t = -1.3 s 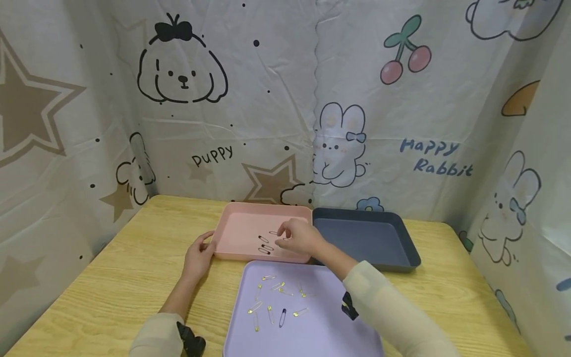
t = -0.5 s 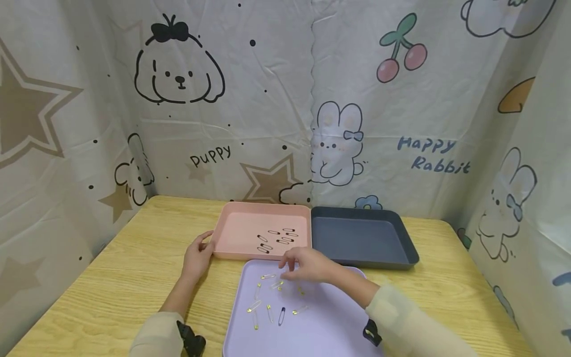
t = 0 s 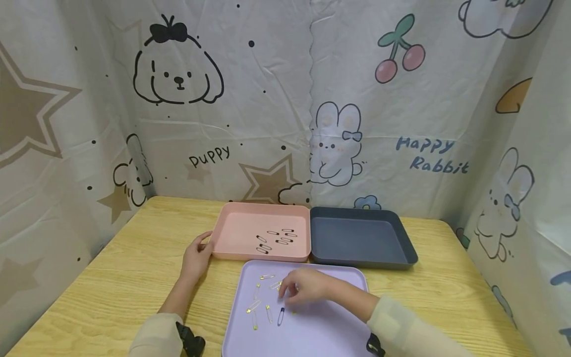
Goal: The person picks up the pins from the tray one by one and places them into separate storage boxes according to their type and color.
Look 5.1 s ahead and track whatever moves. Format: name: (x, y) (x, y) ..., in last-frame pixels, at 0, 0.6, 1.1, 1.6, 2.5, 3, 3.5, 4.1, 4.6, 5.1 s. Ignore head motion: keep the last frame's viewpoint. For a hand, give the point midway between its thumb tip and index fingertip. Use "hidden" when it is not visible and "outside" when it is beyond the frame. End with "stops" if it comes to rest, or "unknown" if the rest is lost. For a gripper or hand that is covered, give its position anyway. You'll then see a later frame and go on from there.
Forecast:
black safety pin: (281, 316) (281, 318) (279, 315) (280, 313) (291, 285) (286, 262) (272, 246) (258, 238) (251, 235) (247, 236)
right hand: (284, 298) (283, 308) (285, 307) (288, 304) (295, 279) (289, 261) (277, 246) (264, 236) (260, 233) (255, 234)

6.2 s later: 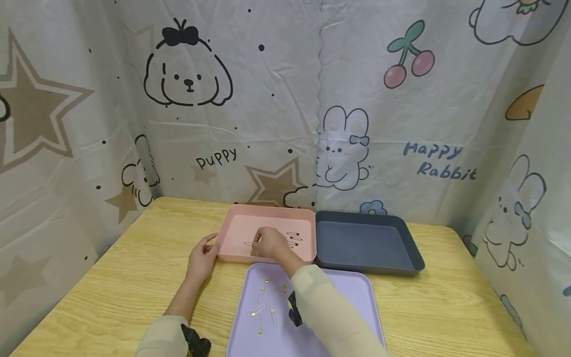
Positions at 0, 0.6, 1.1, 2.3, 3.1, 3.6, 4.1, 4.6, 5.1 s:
right hand: (257, 243) (255, 239) (262, 235) (304, 219) (334, 218) (363, 220) (391, 226) (408, 236) (407, 243)

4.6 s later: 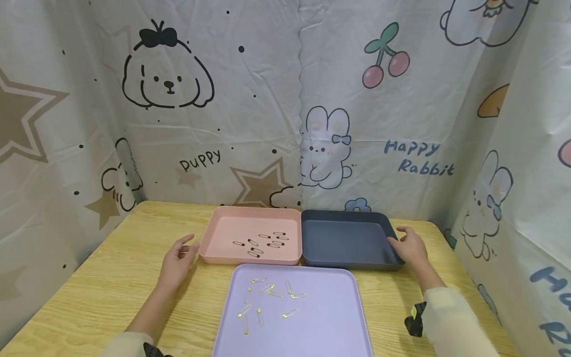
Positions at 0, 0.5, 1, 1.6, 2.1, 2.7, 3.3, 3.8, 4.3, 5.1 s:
gold safety pin: (244, 311) (244, 311) (244, 311) (244, 311) (244, 311) (245, 307) (254, 284) (268, 262) (289, 241) (310, 223)
left hand: (198, 237) (212, 243) (235, 269) (243, 299) (242, 308) (240, 307) (250, 285) (266, 259) (284, 244) (303, 224)

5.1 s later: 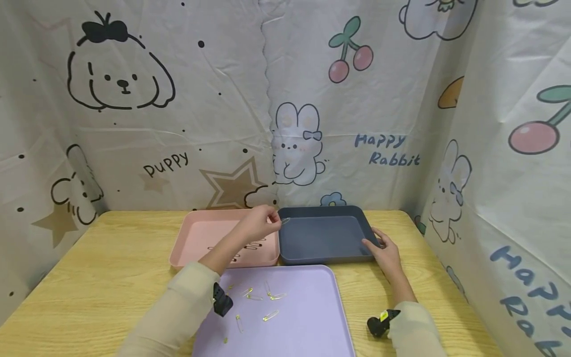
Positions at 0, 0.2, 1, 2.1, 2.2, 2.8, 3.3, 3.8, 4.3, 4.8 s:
gold safety pin: (285, 222) (288, 218) (297, 217) (301, 229) (301, 229) (301, 227) (301, 227) (307, 250) stops
left hand: (278, 224) (282, 221) (290, 222) (295, 231) (296, 231) (295, 230) (296, 229) (296, 229) (296, 228) (288, 235)

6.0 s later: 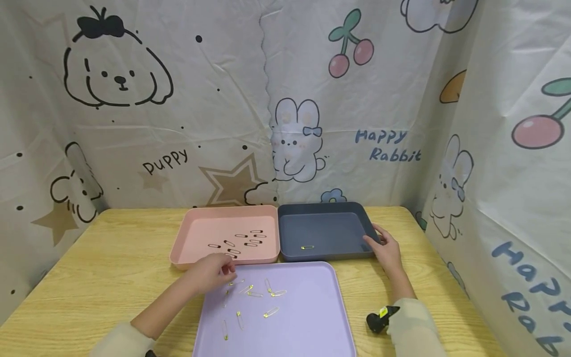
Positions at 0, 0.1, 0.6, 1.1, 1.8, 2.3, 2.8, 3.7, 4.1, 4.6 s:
gold safety pin: (227, 294) (227, 294) (227, 293) (226, 289) (228, 288) (233, 268) (255, 240) (279, 220) (284, 218) (295, 214)
left hand: (235, 272) (232, 276) (227, 293) (223, 293) (221, 291) (229, 269) (251, 243) (275, 221) (281, 221) (293, 218)

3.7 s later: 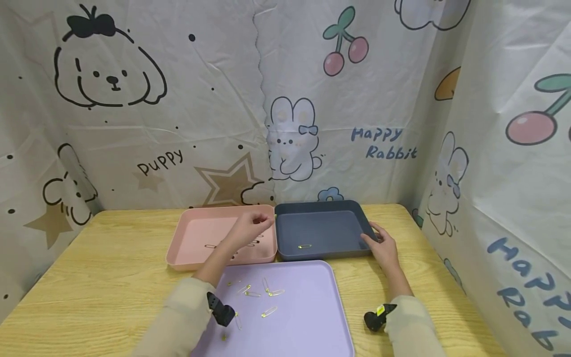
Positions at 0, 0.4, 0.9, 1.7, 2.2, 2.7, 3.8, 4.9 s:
gold safety pin: (276, 219) (281, 217) (291, 214) (294, 216) (300, 214) (298, 233) stops
left hand: (272, 221) (278, 221) (290, 217) (291, 218) (298, 216) (297, 216) (285, 219) (258, 244)

